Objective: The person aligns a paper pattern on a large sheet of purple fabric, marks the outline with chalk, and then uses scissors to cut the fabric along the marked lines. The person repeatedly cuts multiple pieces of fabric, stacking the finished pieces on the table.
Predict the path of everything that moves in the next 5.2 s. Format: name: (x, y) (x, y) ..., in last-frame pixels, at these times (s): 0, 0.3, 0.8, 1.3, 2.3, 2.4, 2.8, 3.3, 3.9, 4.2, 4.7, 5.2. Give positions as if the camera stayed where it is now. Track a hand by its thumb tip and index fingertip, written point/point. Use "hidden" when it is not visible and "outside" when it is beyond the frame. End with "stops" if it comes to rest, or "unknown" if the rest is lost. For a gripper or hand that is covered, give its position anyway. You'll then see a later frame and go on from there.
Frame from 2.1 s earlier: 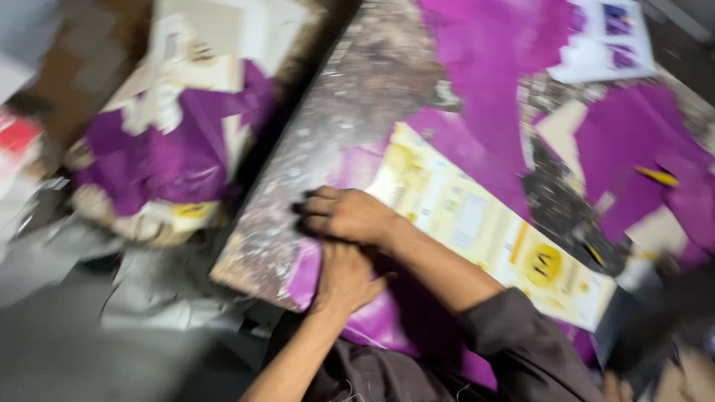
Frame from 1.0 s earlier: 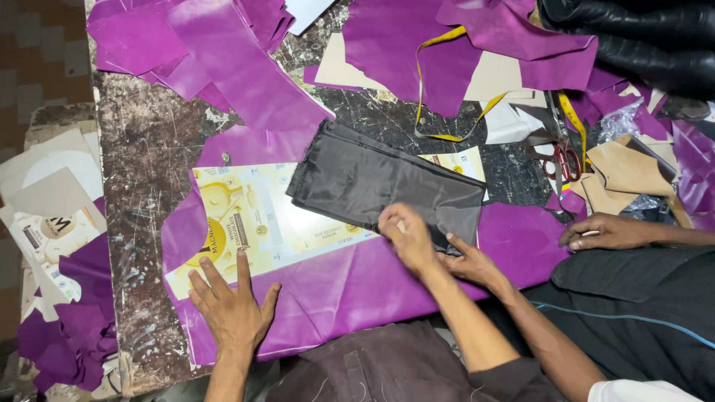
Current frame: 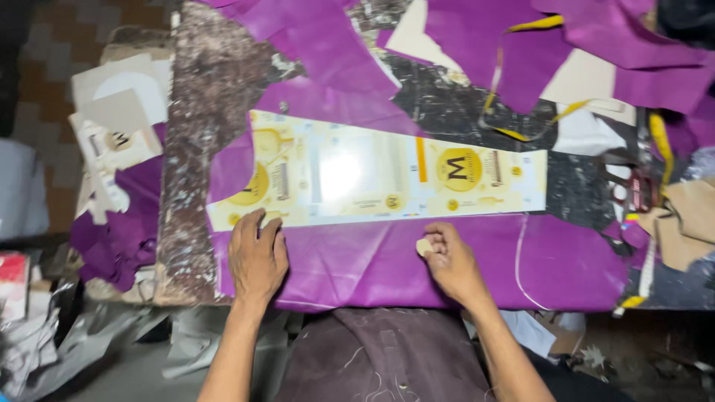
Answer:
yellow and white paper pattern: (374, 174) (364, 174) (359, 169) (359, 167) (364, 164) stops
tailor's chalk: (423, 247) (396, 238) (248, 229) (201, 226) (236, 203) (212, 199) (225, 194) (241, 110) (240, 106) (248, 148) (248, 107) (422, 135)
left hand: (280, 238)/(276, 221) (229, 230)/(225, 212) (214, 217)/(214, 207) (212, 219)/(211, 203) (281, 240)/(256, 211) (283, 241)/(261, 215) (286, 243)/(265, 210) (291, 243)/(270, 201) (294, 242)/(272, 197) (294, 242)/(271, 196) (297, 241)/(276, 193) (304, 237)/(285, 191)
right hand: (426, 254)/(426, 232) (399, 242)/(397, 231) (254, 233)/(252, 223) (205, 235)/(202, 230) (249, 202)/(243, 194) (227, 200)/(218, 191) (238, 196)/(229, 190) (267, 124)/(250, 130) (237, 100)/(236, 101) (248, 146)/(250, 147) (257, 110)/(246, 101) (430, 140)/(424, 130)

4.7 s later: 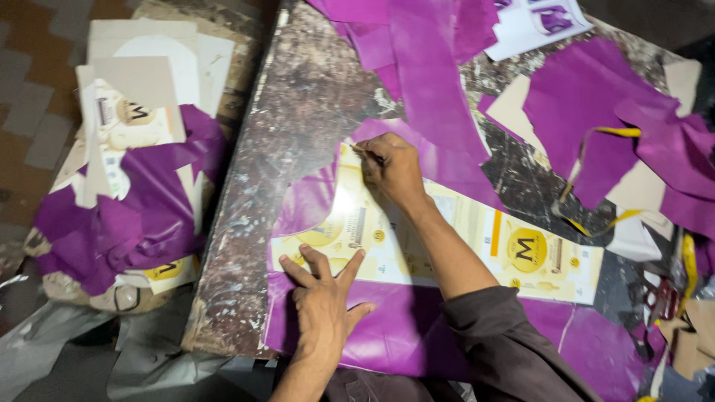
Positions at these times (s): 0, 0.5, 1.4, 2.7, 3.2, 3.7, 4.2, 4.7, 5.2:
yellow and white paper pattern: (452, 232) (452, 232) (418, 221) (426, 193) (582, 224) outside outside stops
tailor's chalk: (357, 148) (517, 220) (530, 296) hidden hidden hidden hidden (645, 326) (648, 326)
large purple fabric sheet: (408, 318) (408, 318) (408, 318) (408, 318) (408, 318) (408, 318) (439, 288) (414, 280) (400, 213)
left hand: (371, 306)/(358, 245) (377, 300)/(365, 244) (288, 262)/(264, 275) (398, 344)/(385, 306) outside outside (374, 300)/(360, 281) (346, 194)/(322, 186) (384, 218)/(374, 197)
right hand: (365, 153)/(358, 142) (526, 228)/(524, 217) (536, 299)/(536, 287) (510, 307)/(489, 299) unknown

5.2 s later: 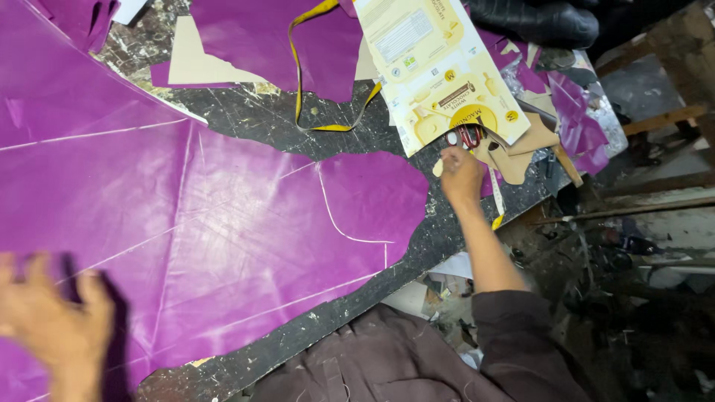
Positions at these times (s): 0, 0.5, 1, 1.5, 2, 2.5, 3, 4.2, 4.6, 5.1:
large purple fabric sheet: (179, 229) (198, 238) (222, 239) (217, 242) (217, 242) (217, 242) (209, 256) (185, 263) (179, 253) (177, 254)
red-handled scissors: (467, 136) (463, 135) (481, 145) (447, 333) (396, 312) (399, 309) (430, 258) (401, 283) (371, 279) (350, 255)
left hand: (94, 272)/(59, 262) (318, 292)/(315, 278) (367, 289)/(366, 278) (361, 286)/(362, 278) (362, 292)/(365, 281) (363, 290)/(365, 280) (368, 296)/(368, 283) (360, 296)/(360, 287) (342, 292)/(340, 288) (323, 289)/(321, 287)
right hand: (444, 149)/(441, 143) (453, 141)/(470, 115) (478, 140)/(471, 143) (462, 350)/(465, 359) (385, 330)/(389, 347) (392, 332)/(401, 355) (445, 275)/(457, 274) (402, 304)/(424, 308) (365, 295)/(383, 312) (343, 270)/(351, 293)

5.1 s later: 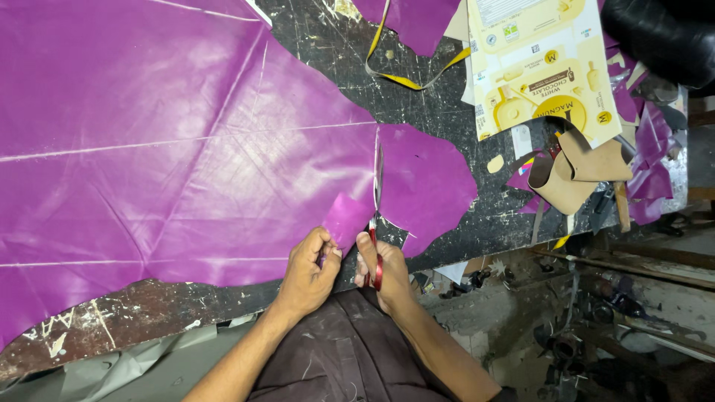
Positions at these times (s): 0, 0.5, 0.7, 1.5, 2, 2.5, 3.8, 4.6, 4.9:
large purple fabric sheet: (195, 162) (196, 159) (169, 158) (225, 197) (240, 205) stops
red-handled scissors: (374, 223) (377, 193) (392, 201) (491, 235) (463, 245) (435, 236) (343, 222) (278, 219) (239, 216)
left hand: (338, 249)/(336, 247) (336, 247)/(337, 243) (350, 262)/(347, 259) (404, 264)/(401, 265) (357, 263)/(349, 262) (248, 239)/(189, 258) (242, 248)/(182, 263) (127, 254)/(72, 254) (122, 245)/(38, 251)
right hand: (363, 236)/(363, 262) (369, 198)/(367, 224) (389, 216)/(391, 242) (517, 242)/(532, 241) (476, 268)/(496, 257) (454, 260)/(470, 249) (360, 248)/(385, 231) (289, 246)/(318, 232) (252, 246)/(282, 229)

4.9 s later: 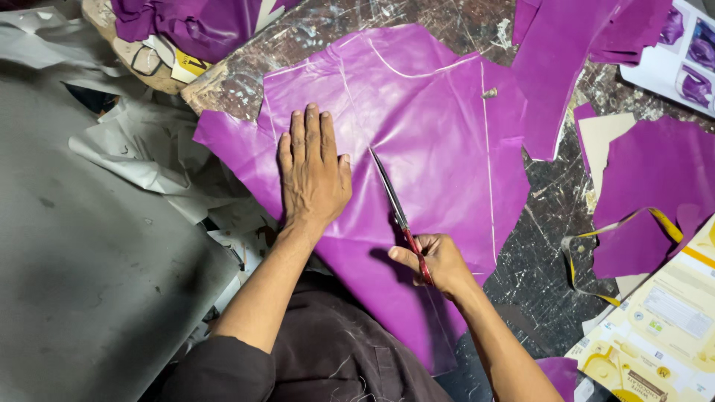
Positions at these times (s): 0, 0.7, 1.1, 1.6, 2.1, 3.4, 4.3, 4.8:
large purple fabric sheet: (374, 190) (374, 190) (374, 190) (374, 190) (327, 198) (338, 122) (329, 121) (326, 130)
red-handled scissors: (404, 226) (380, 166) (370, 141) (375, 145) (559, 330) (604, 338) (573, 364) (400, 327)
long tapered purple fabric piece: hidden hidden hidden (460, 164) (545, 249) (539, 268) stops
left hand: (347, 160)/(323, 113) (347, 157)/(318, 109) (340, 161)/(318, 110) (345, 163)/(326, 114) (396, 293)/(420, 276) (377, 228)/(384, 216) (411, 222)/(425, 222) (410, 228)/(427, 230)
right hand: (390, 249)/(412, 263) (370, 188)/(390, 207) (356, 157)/(377, 183) (360, 162)/(377, 188) (531, 326)/(535, 348) (579, 315)/(597, 311) (583, 369)/(564, 364) (390, 342)/(377, 362)

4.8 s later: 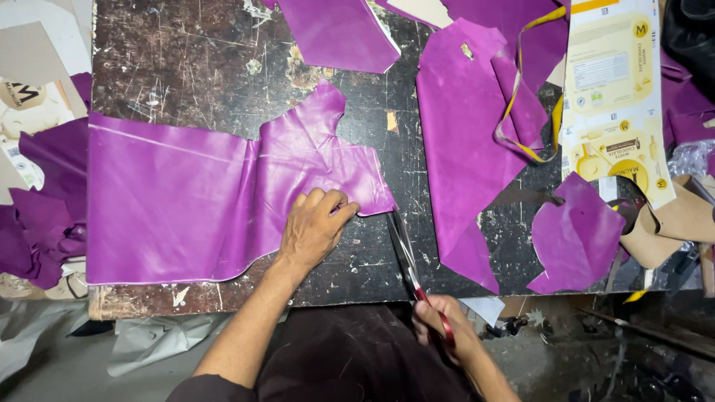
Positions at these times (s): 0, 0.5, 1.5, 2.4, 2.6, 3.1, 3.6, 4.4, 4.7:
large purple fabric sheet: (229, 201) (227, 204) (244, 202) (289, 262) (284, 260) (289, 260) (285, 259) (279, 241) (270, 243)
red-handled scissors: (416, 285) (404, 262) (480, 204) (481, 253) (485, 254) (471, 249) (448, 239) (396, 220) (381, 215)
long tapered purple fabric piece: (469, 140) (469, 140) (490, 120) (507, 111) stops
left hand: (344, 217)/(356, 207) (346, 218)/(356, 209) (373, 264)/(384, 256) (455, 292)/(452, 286) (454, 290)/(451, 285) (465, 297)/(461, 290) (469, 297)/(466, 294) (470, 296)/(467, 287) (462, 295)/(457, 273)
right hand: (417, 304)/(424, 325) (392, 275)/(408, 296) (470, 213)/(471, 233) (493, 277)/(511, 271) (496, 281)/(518, 274) (476, 276)/(496, 272) (452, 263)/(476, 259) (399, 242)/(427, 236) (386, 238)/(412, 233)

